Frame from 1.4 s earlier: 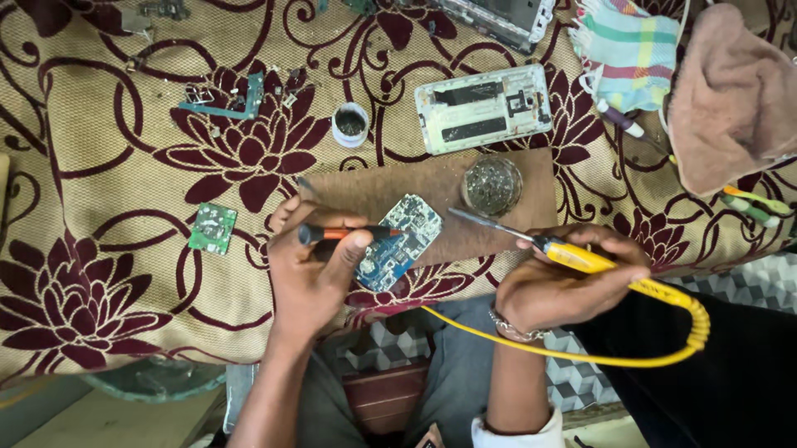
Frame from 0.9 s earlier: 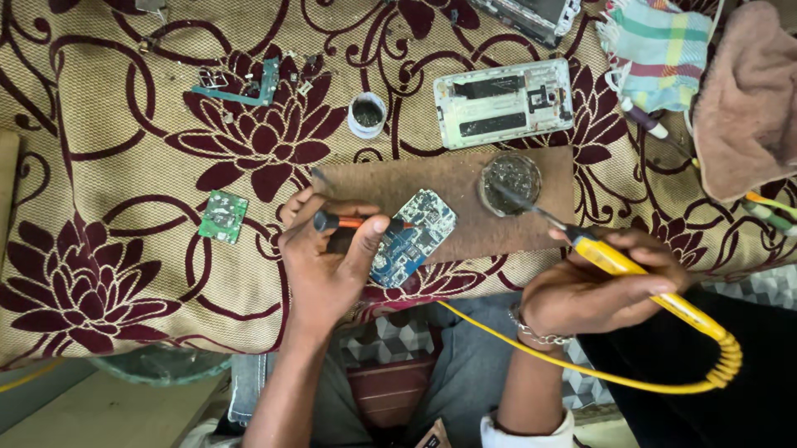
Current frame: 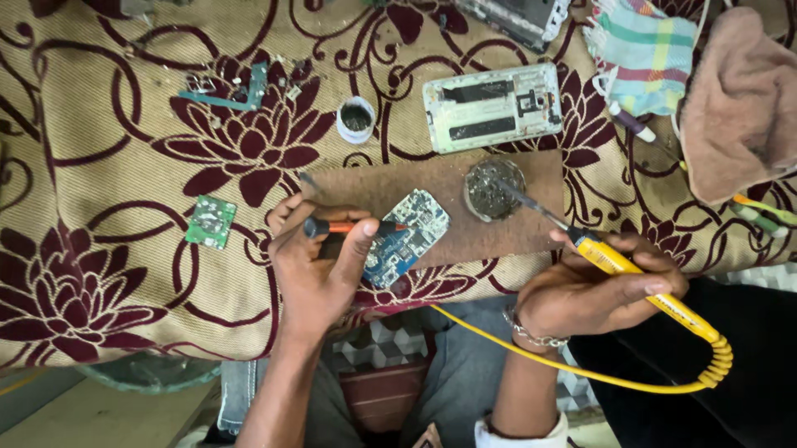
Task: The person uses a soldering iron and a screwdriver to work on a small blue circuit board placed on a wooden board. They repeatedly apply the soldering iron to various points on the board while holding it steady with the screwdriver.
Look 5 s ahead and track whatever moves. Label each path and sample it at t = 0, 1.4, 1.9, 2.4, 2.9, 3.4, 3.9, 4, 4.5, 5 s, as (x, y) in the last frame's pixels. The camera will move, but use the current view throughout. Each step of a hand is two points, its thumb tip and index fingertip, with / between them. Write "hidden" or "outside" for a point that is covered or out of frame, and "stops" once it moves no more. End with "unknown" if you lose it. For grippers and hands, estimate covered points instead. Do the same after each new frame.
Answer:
yellow soldering iron: (605, 256) (615, 293) (577, 305) (543, 301) (544, 316) (520, 338) (521, 319) (514, 316) (470, 334) (480, 331)
black and orange screwdriver: (351, 228) (356, 254) (358, 259) (355, 256) (352, 251) (358, 242) (359, 232) stops
left hand: (375, 221)/(361, 220) (380, 249)/(368, 250) (381, 256)/(368, 258) (377, 246)/(361, 253) (371, 241)/(355, 246) (377, 236)/(370, 249) (375, 224)/(361, 239) (379, 228)/(364, 238) (378, 228)/(363, 247) (372, 224)/(359, 244)
right hand: (666, 284)/(642, 256) (707, 323)/(649, 288) (644, 304)/(616, 293) (598, 315)/(583, 290) (586, 358)/(575, 305) (550, 373)/(545, 334) (548, 353)/(542, 306) (531, 334)/(527, 305) (470, 361)/(472, 337) (483, 354)/(481, 331)

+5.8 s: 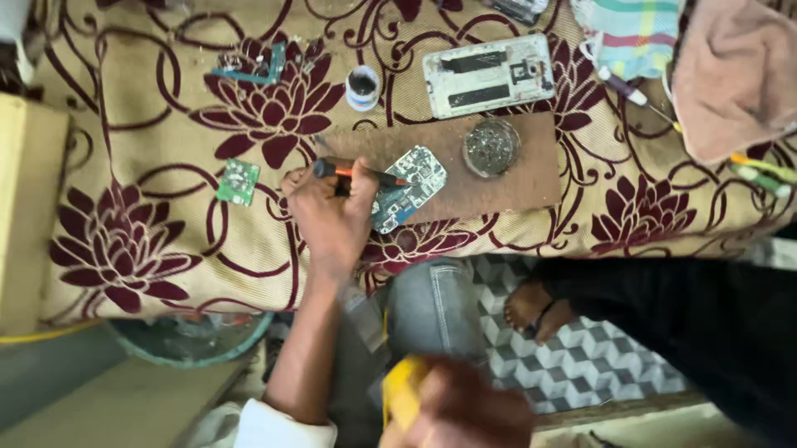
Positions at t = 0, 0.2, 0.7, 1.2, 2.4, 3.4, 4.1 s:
yellow soldering iron: (401, 388) (350, 393) (497, 252) (490, 241) (453, 194) (475, 185) (467, 203)
black and orange screwdriver: (357, 174) (343, 163) (337, 130) (338, 123) (328, 120) (348, 120) (336, 126)
blue circuit board: (407, 189) (397, 182) (394, 155) (393, 167) (388, 179) (427, 162) (428, 160)
left hand: (364, 167)/(354, 186) (352, 153)/(345, 170) (348, 121)/(340, 130) (349, 108)/(339, 121) (341, 110)/(334, 117) (354, 115)/(348, 128) (337, 126)/(341, 128)
right hand: (441, 400)/(433, 371) (409, 383)/(402, 355) (527, 266)/(522, 249) (511, 256)/(511, 246) (470, 212)/(468, 195) (499, 199)/(493, 188) (493, 209)/(492, 201)

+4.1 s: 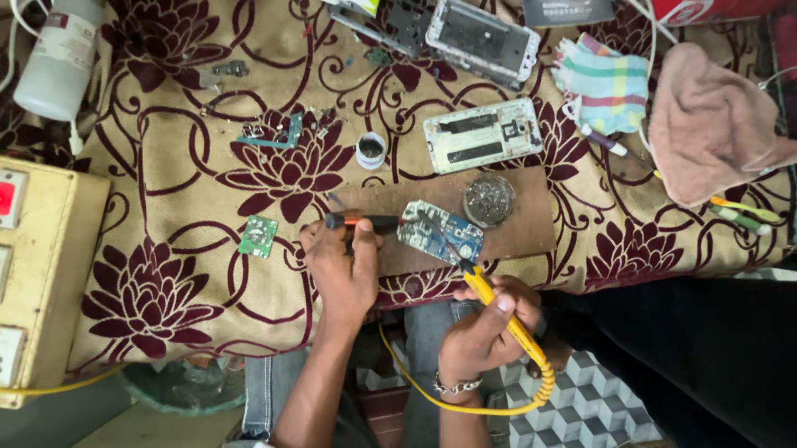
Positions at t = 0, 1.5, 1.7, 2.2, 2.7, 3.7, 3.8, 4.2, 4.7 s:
yellow soldering iron: (483, 290) (490, 285) (490, 286) (497, 291) (511, 304) (664, 309) (658, 292) (624, 258) (595, 245)
black and orange screwdriver: (362, 221) (332, 224) (338, 222) (327, 236) (310, 235) (253, 265) (267, 264) (298, 252) (311, 257)
blue circuit board: (441, 234) (433, 239) (429, 249) stops
left hand: (364, 223)/(366, 222) (330, 222)/(339, 214) (338, 221)/(341, 213) (323, 229)/(336, 230) (312, 231)/(314, 227) (222, 233)/(248, 239) (262, 232)/(270, 241) (289, 220)/(265, 185) (295, 223)/(276, 222)
right hand: (508, 298)/(505, 287) (531, 284)/(513, 278) (530, 283)/(514, 280) (544, 294)/(517, 285) (576, 294)/(530, 284) (712, 303)/(666, 304) (713, 280)/(655, 291) (671, 225)/(632, 228) (669, 198)/(608, 209)

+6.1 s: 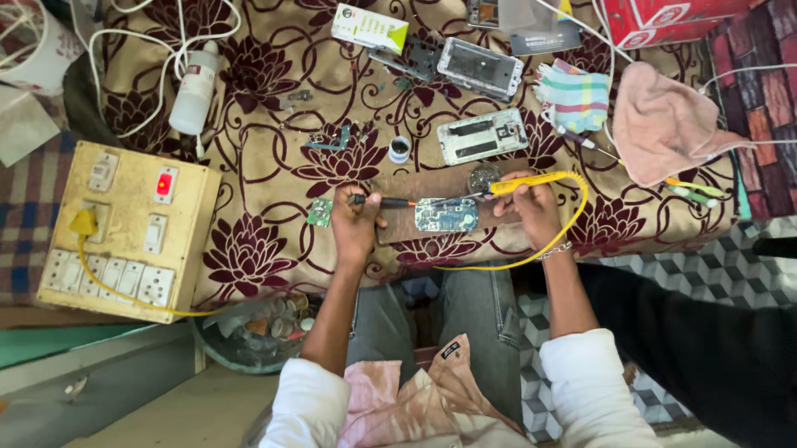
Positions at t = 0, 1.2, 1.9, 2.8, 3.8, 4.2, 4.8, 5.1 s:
left hand: (379, 185)/(366, 188) (376, 180)/(364, 183) (382, 183)/(370, 177) (391, 189)/(380, 188) stops

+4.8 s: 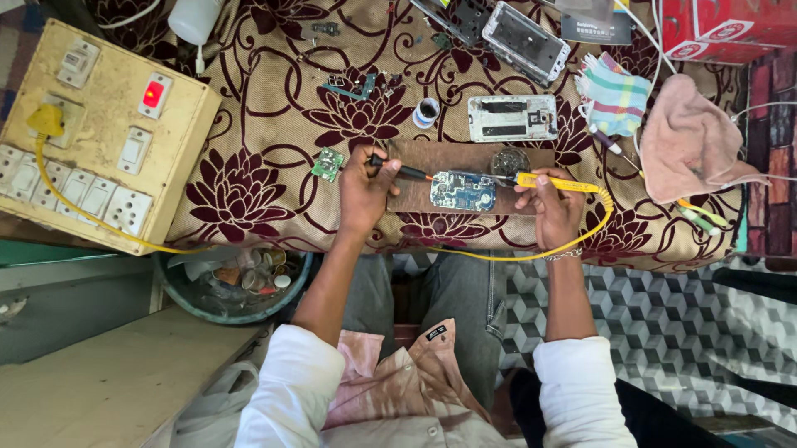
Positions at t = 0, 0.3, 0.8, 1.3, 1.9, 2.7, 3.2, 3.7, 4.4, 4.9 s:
yellow soldering iron: (533, 180) (533, 182) (534, 181) (535, 180) (534, 179) (531, 176) (527, 173) (528, 172) (575, 209) (575, 211)
right hand: (541, 173)/(533, 167) (540, 172)/(532, 168) (540, 170)/(532, 168) (543, 171)/(534, 167) (542, 170)/(532, 169) (540, 166)/(527, 167) (538, 165)/(526, 166) (539, 164)/(529, 164) (593, 201)/(583, 203) (592, 202)/(581, 205)

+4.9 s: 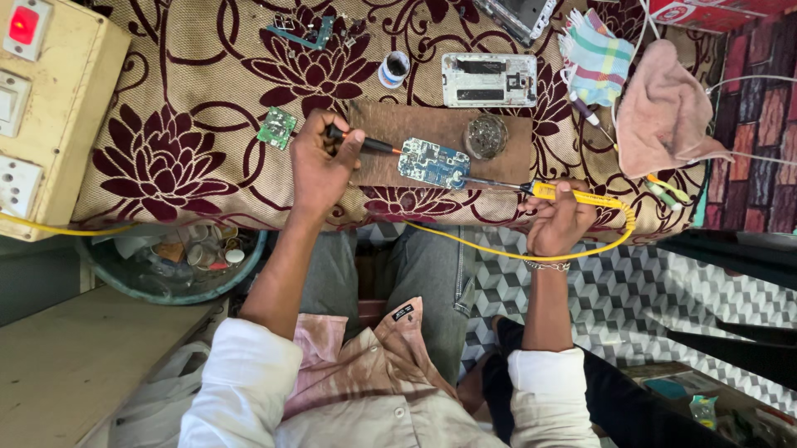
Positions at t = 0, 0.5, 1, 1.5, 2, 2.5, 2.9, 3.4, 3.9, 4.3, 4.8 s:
yellow soldering iron: (549, 192) (545, 195) (542, 205) (534, 211) (528, 217) (535, 217) (537, 217) (537, 211) (537, 209) (532, 212) (525, 207)
right hand: (567, 183)/(556, 185) (556, 187)/(556, 188) (548, 197)/(550, 196) (538, 206)/(546, 204) (529, 211)/(538, 210) (551, 212)/(546, 217) (549, 210)/(541, 215) (551, 201)/(541, 210) (549, 200)/(541, 207) (540, 201)/(540, 211) (530, 197)/(536, 209)

